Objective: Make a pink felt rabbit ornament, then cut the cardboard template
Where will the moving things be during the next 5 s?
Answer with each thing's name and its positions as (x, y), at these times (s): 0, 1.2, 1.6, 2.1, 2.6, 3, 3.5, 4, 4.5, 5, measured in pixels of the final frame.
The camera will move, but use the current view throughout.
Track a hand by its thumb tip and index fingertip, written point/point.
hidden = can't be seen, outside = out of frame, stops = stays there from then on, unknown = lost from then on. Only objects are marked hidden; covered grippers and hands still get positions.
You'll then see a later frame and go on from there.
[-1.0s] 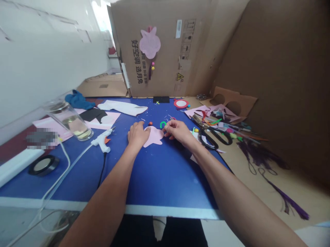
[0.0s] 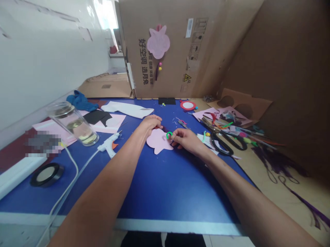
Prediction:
green pipe cleaner loop: (170, 136) (180, 124) (175, 128) (176, 128) (178, 127) (178, 128) (178, 127) stops
dark purple tassel with orange bead: (163, 128) (159, 122) stops
left hand: (161, 126)/(161, 120) (166, 136)/(165, 129) (167, 139)/(166, 133) (166, 140)/(166, 134) (169, 140)/(165, 135) (169, 141)/(165, 134) (170, 141)/(166, 135) (171, 143)/(168, 135) stops
right hand: (169, 136)/(172, 139) (181, 127)/(182, 129) (176, 130)/(177, 132) (177, 130)/(177, 132) (180, 129)/(180, 132) (180, 129)/(181, 131) (181, 129)/(181, 131) (180, 127)/(180, 129) stops

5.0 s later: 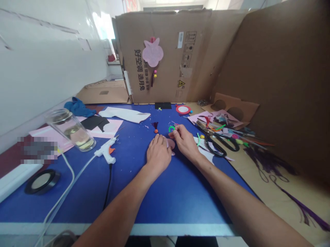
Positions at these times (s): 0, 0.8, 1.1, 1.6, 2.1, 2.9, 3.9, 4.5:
left hand: (168, 147)/(166, 138) (169, 147)/(167, 138) (169, 147)/(166, 137) (169, 147)/(167, 137) (168, 147)/(167, 137) (169, 146)/(167, 138) (165, 143)/(167, 136) (165, 135)/(165, 137)

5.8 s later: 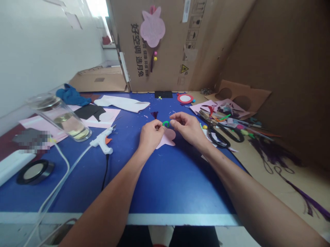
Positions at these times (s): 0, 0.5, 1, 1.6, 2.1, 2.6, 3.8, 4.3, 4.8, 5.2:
left hand: (162, 128)/(163, 130) (161, 130)/(164, 129) (164, 123)/(164, 126) (166, 124)/(164, 126) (167, 126)/(165, 127) (165, 127)/(165, 128) (161, 127)/(161, 126) (161, 127)/(162, 126) (164, 126)/(164, 125) (163, 122)/(163, 123)
right hand: (170, 122)/(169, 120) (168, 128)/(168, 130) (169, 126)/(165, 129) (166, 124)/(167, 125) (166, 125)/(167, 126) (164, 127)/(167, 128) (162, 131)/(165, 134) stops

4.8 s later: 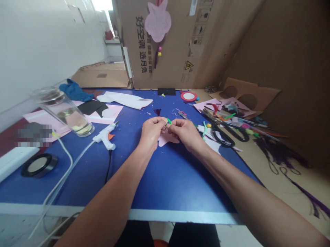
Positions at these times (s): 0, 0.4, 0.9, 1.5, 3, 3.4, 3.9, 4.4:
green pipe cleaner loop: (169, 122) (169, 121) (169, 123) (167, 125) (170, 147) (169, 159) stops
white hot glue gun: (105, 136) (105, 136) (105, 136) (105, 136) (105, 136) (105, 136) (107, 132) (114, 129)
left hand: (168, 123)/(168, 122) (167, 119)/(167, 120) (167, 121)/(168, 122) (165, 125)/(166, 124) (162, 122)/(161, 118) (180, 127)/(183, 127) (108, 134)/(109, 126) unknown
right hand: (166, 127)/(170, 130) (166, 126)/(171, 129) (167, 128)/(170, 130) (165, 129)/(170, 132) (172, 151)/(177, 154) (181, 153)/(188, 161) (176, 157)/(178, 163) (135, 165)/(134, 167)

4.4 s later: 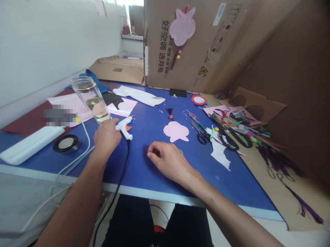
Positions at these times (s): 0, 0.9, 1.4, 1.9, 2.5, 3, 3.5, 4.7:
white hot glue gun: (132, 121) (145, 117) (197, 123) (210, 136) (210, 140) stops
right hand: (150, 153)/(149, 155) (148, 132)/(153, 113) (190, 128)/(188, 136) (204, 139)/(204, 150) (206, 142)/(201, 150) (206, 143)/(200, 152) stops

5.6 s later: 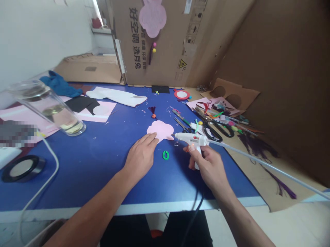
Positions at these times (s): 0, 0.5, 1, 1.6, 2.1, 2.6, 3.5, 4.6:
white hot glue gun: (194, 139) (193, 140) (186, 140) (180, 137) stops
right hand: (188, 143)/(185, 152) (187, 143)/(186, 154) (183, 144)/(183, 153) (178, 141)/(181, 150) stops

